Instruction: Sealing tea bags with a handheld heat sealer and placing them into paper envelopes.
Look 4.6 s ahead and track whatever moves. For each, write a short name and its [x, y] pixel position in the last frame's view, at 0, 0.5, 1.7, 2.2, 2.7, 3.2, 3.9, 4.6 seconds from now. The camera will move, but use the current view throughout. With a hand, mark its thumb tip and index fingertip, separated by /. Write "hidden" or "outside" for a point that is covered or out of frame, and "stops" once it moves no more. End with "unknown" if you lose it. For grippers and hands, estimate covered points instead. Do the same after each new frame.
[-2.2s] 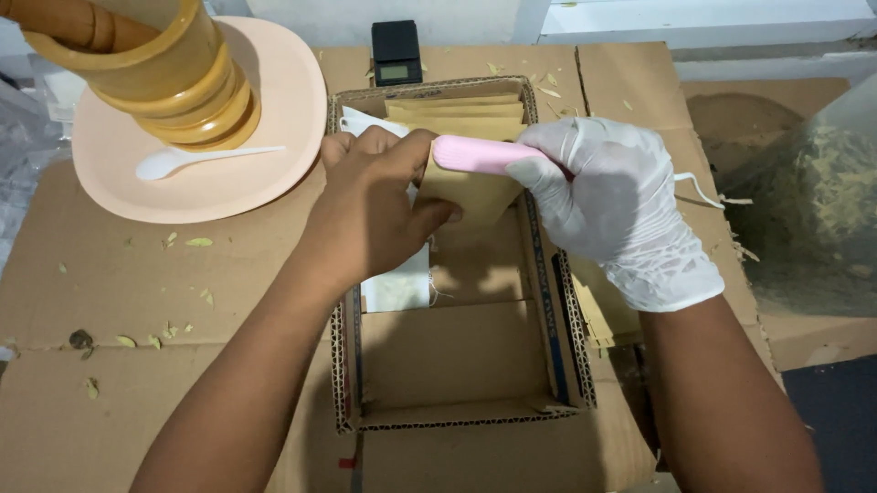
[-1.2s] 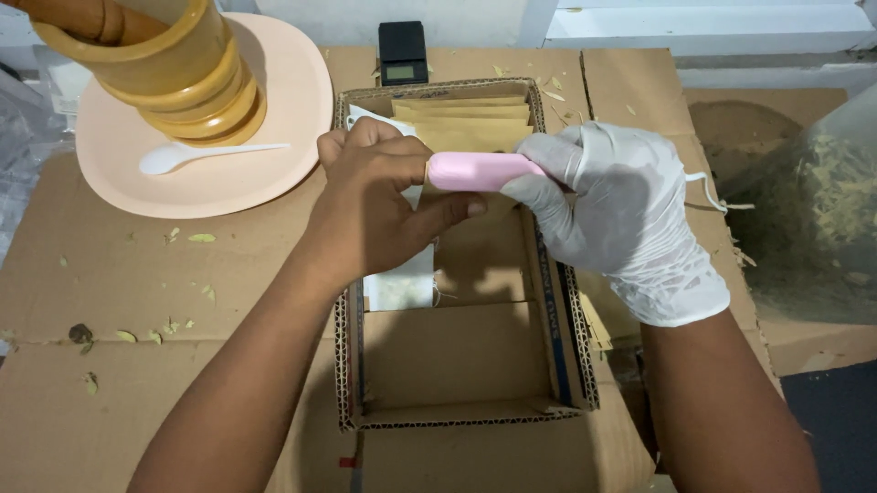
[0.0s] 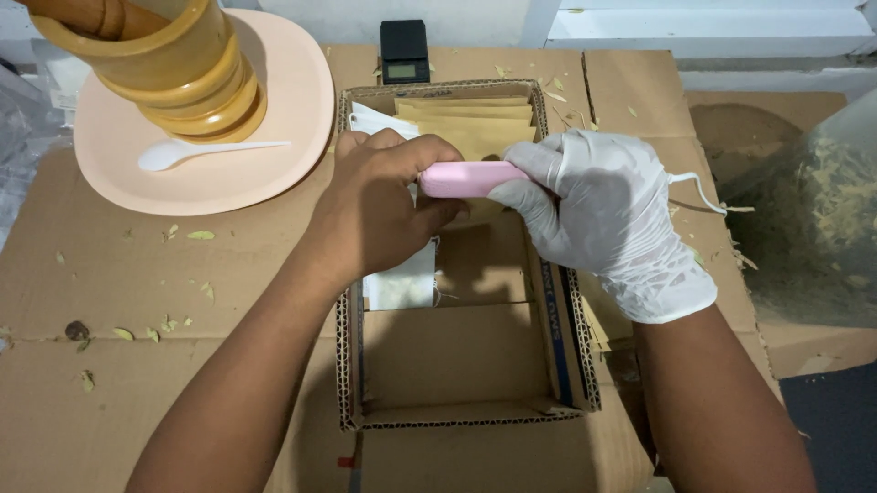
left hand: [465, 215]/[461, 182] [468, 218]/[462, 178] [470, 186]/[458, 164] [470, 187]/[462, 161] [469, 180]/[463, 172] [457, 212]/[460, 139] [461, 211]/[457, 178] [460, 212]/[457, 179]
right hand: [495, 180]/[513, 169] [497, 176]/[519, 173] [500, 179]/[517, 172] [501, 178]/[522, 172] [498, 178]/[525, 175] [501, 177]/[526, 182] stops

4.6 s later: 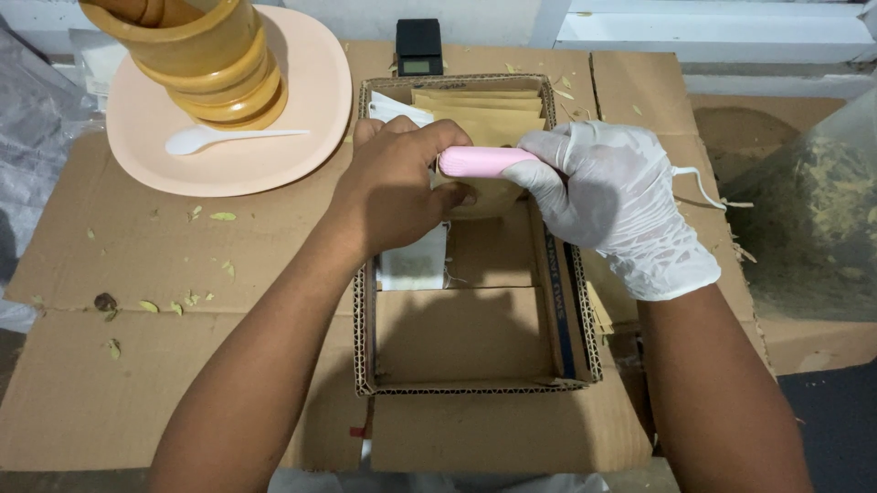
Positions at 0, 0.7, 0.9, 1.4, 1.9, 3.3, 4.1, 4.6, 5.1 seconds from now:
left hand: [470, 197]/[469, 166] [473, 196]/[468, 168] [469, 197]/[468, 166] [471, 196]/[467, 166] [469, 196]/[466, 167] [471, 197]/[467, 169] [486, 169]/[477, 173] [491, 171]/[473, 182] [479, 204]/[467, 123]

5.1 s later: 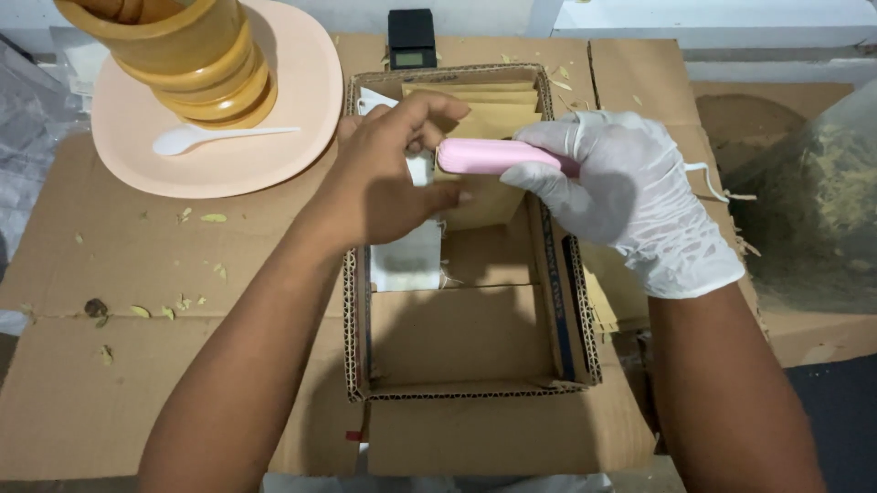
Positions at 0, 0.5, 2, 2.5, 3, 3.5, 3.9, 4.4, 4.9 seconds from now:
pink handheld heat sealer: [510, 156] [563, 78] [800, 205] [821, 212] [779, 209] [708, 203] stops
brown paper envelope: [482, 197] [492, 165] [492, 165] [492, 165] [492, 165] [492, 165] [492, 165] [487, 142] [484, 146]
left hand: [474, 202]/[460, 118] [480, 161]/[467, 101] [664, 206]/[663, 224] [662, 225]/[687, 229] [514, 135]/[545, 92] [440, 151]/[446, 116] [449, 162]/[454, 131] [446, 162]/[458, 99] [433, 131]/[460, 126]
right hand: [505, 168]/[538, 181] [545, 128]/[551, 87] [692, 226]/[764, 261] [705, 228]/[749, 255] [610, 163]/[640, 118] [494, 142]/[492, 77] [493, 157]/[488, 96] [497, 115]/[499, 77] [504, 136]/[504, 94]

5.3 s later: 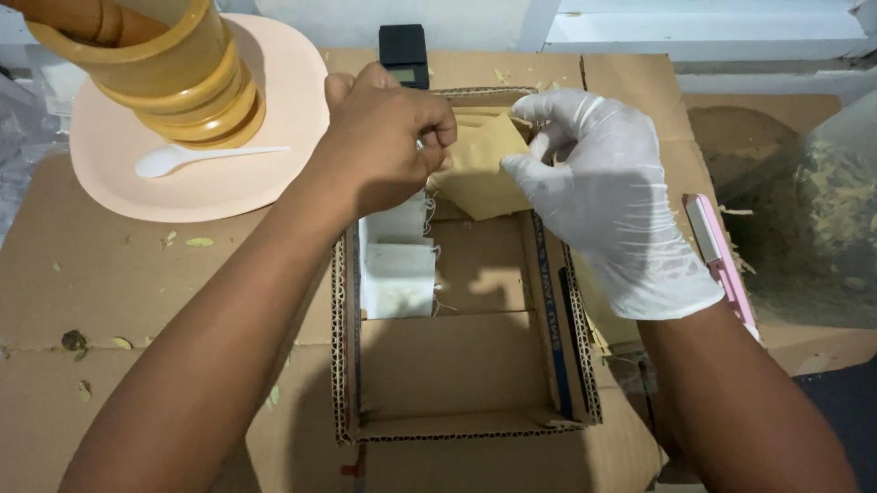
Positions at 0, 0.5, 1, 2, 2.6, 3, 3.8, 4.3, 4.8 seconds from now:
brown paper envelope: [482, 168] [475, 170] [470, 169] [469, 162] [443, 165] [482, 152] stops
bunch of white tea bags: [396, 222] [396, 222] [396, 222] [396, 222] [393, 180] [390, 177] [399, 185] [404, 203] [401, 186]
left hand: [435, 154]/[450, 153] [422, 138]/[434, 153] [423, 131]/[444, 143] [438, 158]/[443, 134] [381, 170]/[387, 124] [345, 164]/[380, 142] [367, 186]/[388, 149] [386, 184]/[390, 186] [387, 171]/[393, 147]
right hand: [515, 158]/[509, 118] [496, 170]/[491, 129] [493, 178]/[482, 122] [489, 172]/[507, 119] [457, 183]/[461, 150] [440, 180]/[443, 180] [473, 182]/[434, 167] [472, 190]/[454, 185] [476, 189]/[440, 166]

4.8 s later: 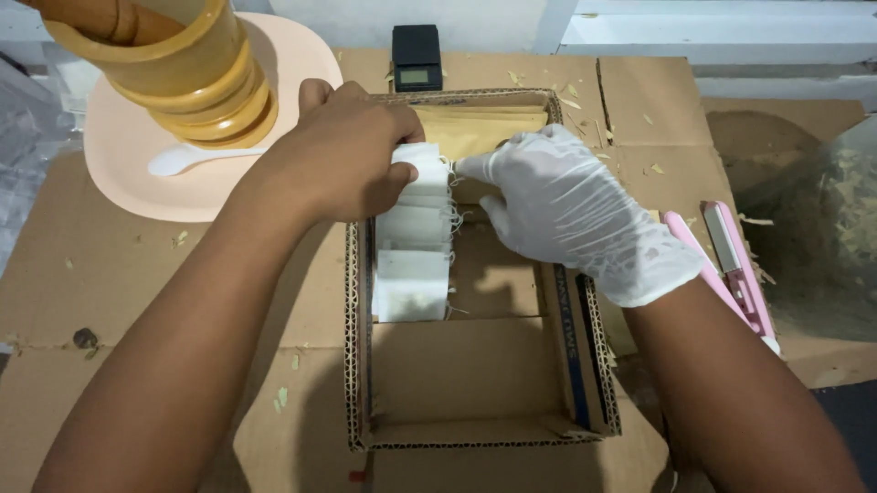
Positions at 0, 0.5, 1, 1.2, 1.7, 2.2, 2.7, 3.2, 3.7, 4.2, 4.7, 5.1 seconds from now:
pink handheld heat sealer: [725, 274] [725, 274] [725, 274] [725, 274] [725, 274] [725, 274] [725, 274] [725, 274] [777, 277] [827, 246] [586, 139] [590, 138]
white filled tea bag: [412, 285] [412, 285] [412, 285] [413, 282] [495, 211] [502, 195] [501, 196] [504, 191] [504, 191] [504, 191] [504, 191] [496, 197]
bunch of white tea bags: [418, 188] [415, 268] stops
left hand: [404, 173]/[410, 148] [430, 247]/[424, 229] [364, 259]/[397, 260] [387, 251]/[406, 263] [489, 201]/[480, 172] [498, 174]/[491, 160] [489, 184]/[479, 162] [714, 298]/[707, 240] [761, 366]/[705, 293] [678, 207]/[695, 220] [485, 161]/[488, 127] [456, 178]/[457, 162]
right hand: [495, 192]/[458, 168] [476, 214]/[444, 211] [458, 256]/[431, 243] [451, 268]/[427, 259] [524, 194]/[498, 137] [543, 179]/[522, 126] [542, 177]/[534, 136] [708, 231]/[721, 197] [729, 298]/[759, 304] [778, 297]/[803, 290] [585, 180]/[596, 94] [601, 180]/[594, 107]

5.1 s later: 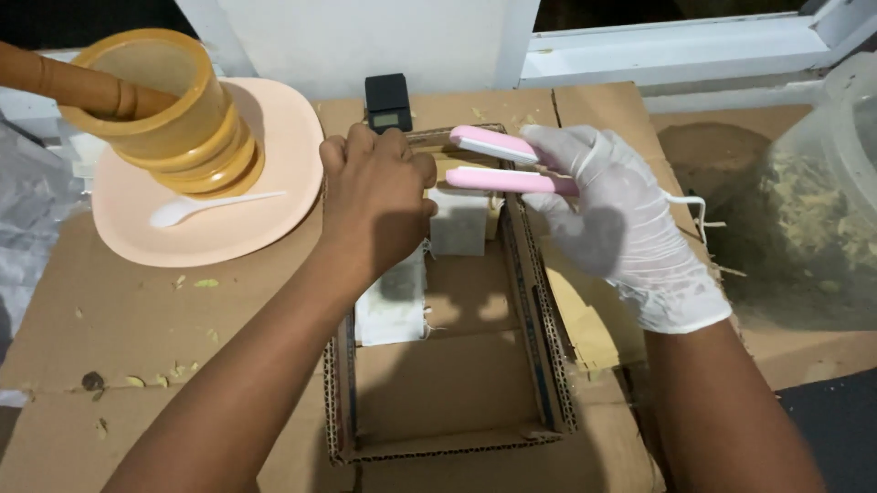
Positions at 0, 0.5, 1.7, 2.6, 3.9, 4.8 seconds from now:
pink handheld heat sealer: [518, 166] [514, 179] [477, 201] [454, 206] [457, 212] [447, 223]
white filled tea bag: [458, 222] [458, 230] [442, 221] [441, 225] [451, 235] [451, 244]
left hand: [420, 207]/[420, 193] [399, 201]/[413, 202] [426, 210]/[417, 206] [437, 230]/[421, 193] [439, 255]/[429, 202] [443, 254]/[427, 219]
right hand: [547, 199]/[530, 136] [532, 207]/[523, 145] [510, 210]/[498, 172] [490, 211]/[470, 176] [484, 225]/[482, 187] [470, 234]/[473, 195]

